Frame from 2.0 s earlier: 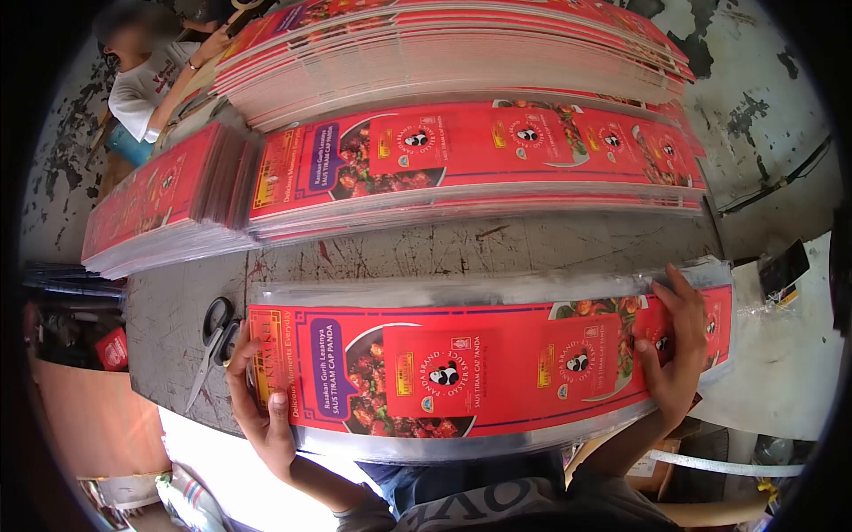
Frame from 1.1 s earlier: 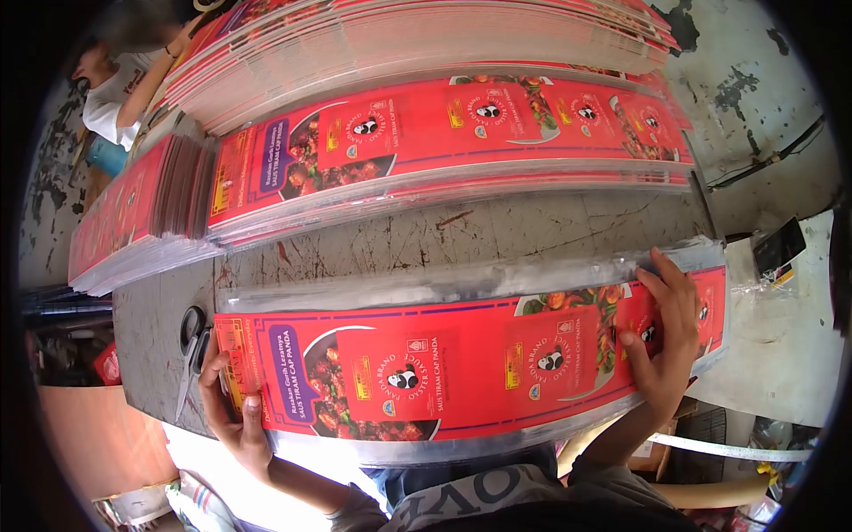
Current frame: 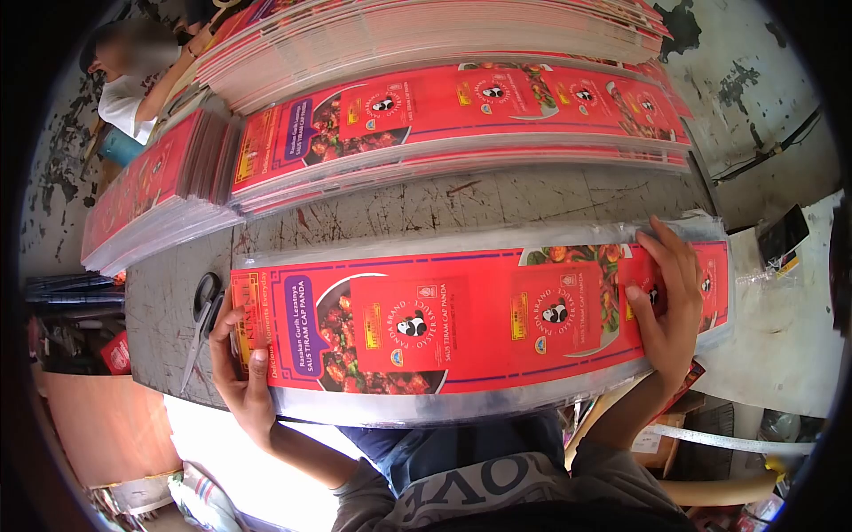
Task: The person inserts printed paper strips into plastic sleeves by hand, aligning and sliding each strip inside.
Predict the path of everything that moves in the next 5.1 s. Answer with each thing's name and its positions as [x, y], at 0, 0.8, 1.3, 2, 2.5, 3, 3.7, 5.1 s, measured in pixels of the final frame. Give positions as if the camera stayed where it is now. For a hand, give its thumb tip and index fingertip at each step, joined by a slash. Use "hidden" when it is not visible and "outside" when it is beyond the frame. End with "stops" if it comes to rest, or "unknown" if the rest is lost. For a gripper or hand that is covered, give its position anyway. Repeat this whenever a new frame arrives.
red printed paper strip: [482, 319] [484, 319] [502, 228] [328, 162] [248, 165] [198, 205] [252, 220] [294, 217]
clear plastic sleeve: [482, 330] [482, 330] [482, 330] [482, 330] [459, 326] [468, 331] [469, 329] [469, 337]
left hand: [257, 348]/[236, 309] [261, 347]/[241, 311] [236, 340]/[209, 308] [286, 338]/[272, 311] [295, 333]/[282, 301] [277, 334]/[285, 318] [281, 326]/[262, 322] [266, 319]/[255, 310]
right hand: [626, 287]/[646, 241] [626, 290]/[647, 241] [649, 276]/[703, 237] [488, 134]/[560, 72] [307, 119]/[401, 64] [208, 152]/[287, 80] [303, 178]/[355, 114] [319, 188]/[387, 134]

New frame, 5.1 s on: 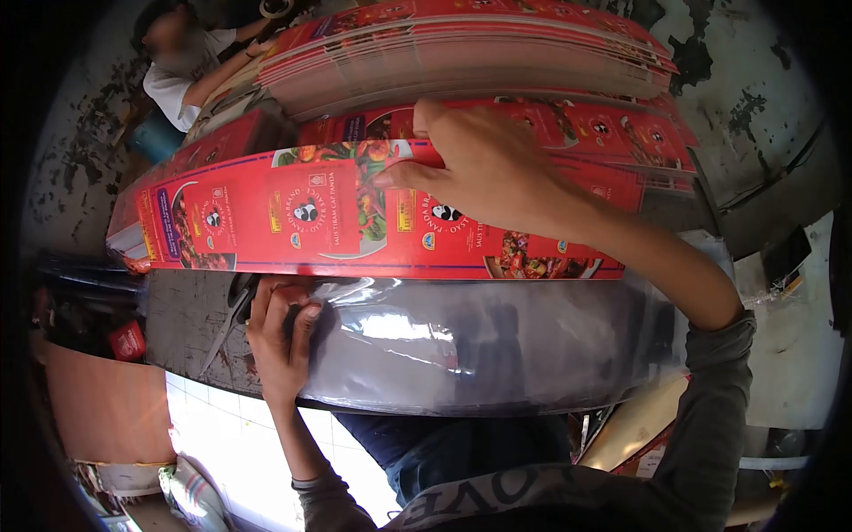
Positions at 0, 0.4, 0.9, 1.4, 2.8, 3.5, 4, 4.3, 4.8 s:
red printed paper strip: [359, 210] [449, 195] [341, 183] [170, 145] [500, 205] [501, 213] [478, 219] [477, 224] [482, 239]
clear plastic sleeve: [495, 335] [502, 334] [515, 335] [516, 336] [465, 309] [431, 302] [443, 300] [441, 299] [459, 295]
left hand: [311, 304]/[303, 294] [319, 298]/[300, 292] [311, 294]/[300, 294] [309, 296]/[307, 290] [295, 273]/[280, 257] [287, 274]/[273, 224] [286, 272]/[274, 218] [285, 274]/[273, 206] [288, 273]/[271, 204]
right hand: [386, 187]/[443, 151] [506, 175]/[548, 148] [375, 150]/[431, 117] [194, 107]/[236, 91] [620, 172]/[647, 174] [627, 177]/[655, 176] [609, 196]/[612, 178] [608, 208]/[601, 180] [607, 215]/[601, 189]

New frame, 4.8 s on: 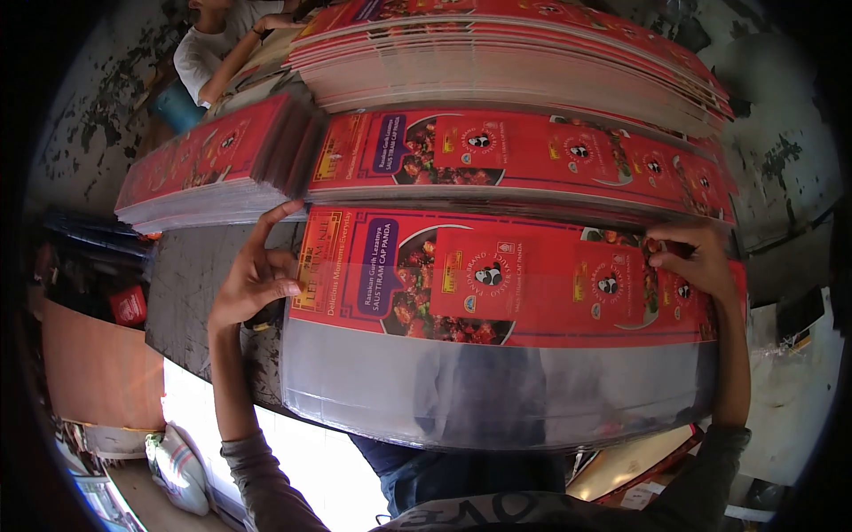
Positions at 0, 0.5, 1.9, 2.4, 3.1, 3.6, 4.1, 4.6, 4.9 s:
red printed paper strip: [526, 279] [539, 291] [538, 289] [526, 298] [533, 319] [529, 327] [526, 326] [532, 327] [540, 314]
clear plastic sleeve: [503, 352] [528, 351] [534, 330] [520, 333] [531, 333] [528, 334] [525, 330] [532, 327] [540, 314]
left hand: [306, 288]/[292, 203] [306, 297]/[302, 227] [348, 275]/[322, 214] [319, 259]/[317, 232] [314, 254]/[318, 246] [321, 254]/[323, 246] [331, 270]/[328, 249] [331, 264]/[316, 251] [341, 245]/[322, 235]
right hand: [651, 265]/[648, 235] [730, 217]/[728, 183] [729, 300]/[737, 261] [730, 295]/[733, 263] [732, 290]/[737, 274] [727, 301]/[739, 282] [723, 307]/[742, 287] [724, 300]/[741, 286] [729, 286]/[740, 276]

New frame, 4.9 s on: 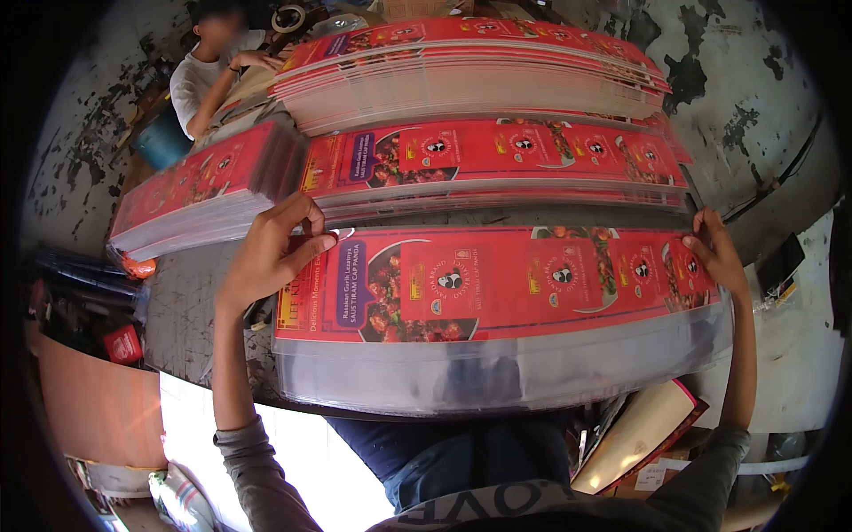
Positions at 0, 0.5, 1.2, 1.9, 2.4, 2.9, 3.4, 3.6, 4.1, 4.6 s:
red printed paper strip: [503, 281] [498, 271] [496, 269] [497, 280] [496, 287] [496, 206] [488, 147] stops
clear plastic sleeve: [503, 281] [498, 271] [496, 269] [497, 280] [496, 284] [496, 203] [488, 147] stops
left hand: [327, 237]/[311, 230] [323, 237]/[307, 232] [326, 238]/[311, 234] [328, 237]/[312, 235] [330, 239]/[313, 234] [298, 140]/[278, 142] [372, 211]/[363, 171] [369, 210]/[365, 166] [400, 312]/[398, 264] [394, 300]/[390, 266]
right hand: [689, 241]/[698, 229] [676, 227]/[688, 222] [681, 223]/[691, 222] [683, 221]/[691, 226] [682, 216]/[692, 223] [698, 169]/[707, 175] [620, 195]/[626, 161] [621, 198]/[626, 161] [620, 263]/[621, 226] [552, 64]/[547, 38]

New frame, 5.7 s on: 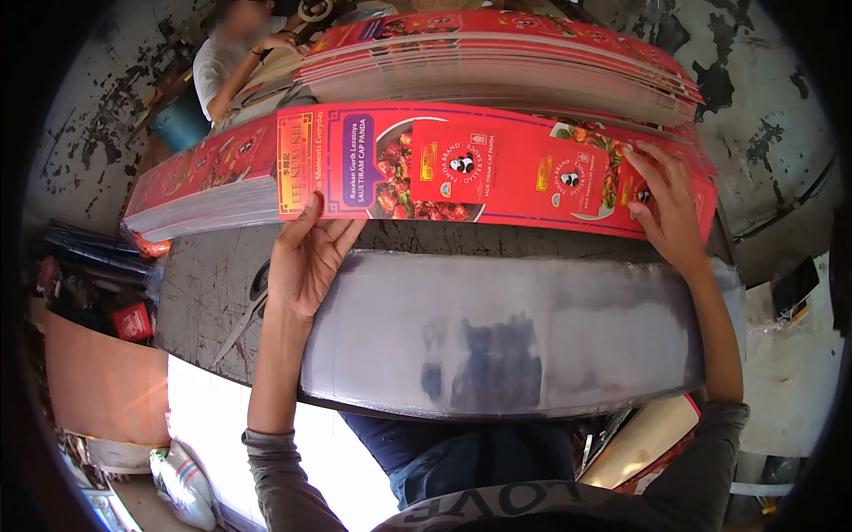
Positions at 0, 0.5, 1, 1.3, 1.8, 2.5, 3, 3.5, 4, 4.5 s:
red printed paper strip: [506, 166] [511, 172] [498, 177] [502, 179] [506, 178] [508, 190] [507, 191] [508, 199] [520, 198] [526, 198]
left hand: [309, 196]/[333, 180] [301, 204]/[325, 179] [256, 201]/[313, 169] [258, 205]/[312, 174] [269, 204]/[312, 176] [278, 202]/[314, 174] [276, 210]/[312, 181] [276, 213]/[308, 189] [281, 196]/[326, 182] [300, 198]/[326, 182]
right hand: [631, 200]/[632, 151] [647, 187]/[656, 148] [649, 188]/[662, 155] [651, 191]/[671, 163] [649, 194]/[667, 163] [638, 197]/[651, 167] [644, 198]/[660, 169] [645, 202]/[660, 171] [646, 195]/[660, 176] [642, 195]/[654, 173]

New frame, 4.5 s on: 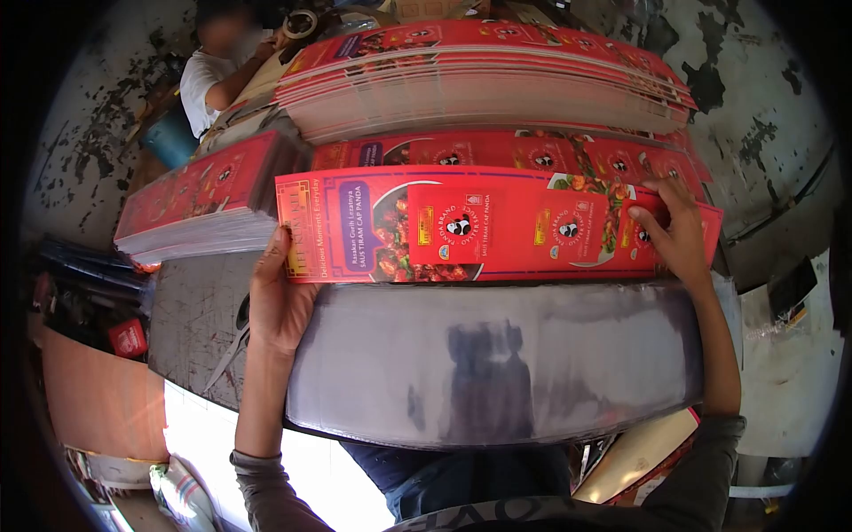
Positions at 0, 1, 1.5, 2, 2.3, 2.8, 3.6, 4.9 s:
left hand: [277, 229]/[304, 211] [258, 243]/[289, 222] [257, 244]/[289, 222] [256, 245]/[289, 221] [256, 245]/[289, 223] [290, 238]/[299, 208] [287, 237]/[302, 210] [290, 237]/[306, 210]

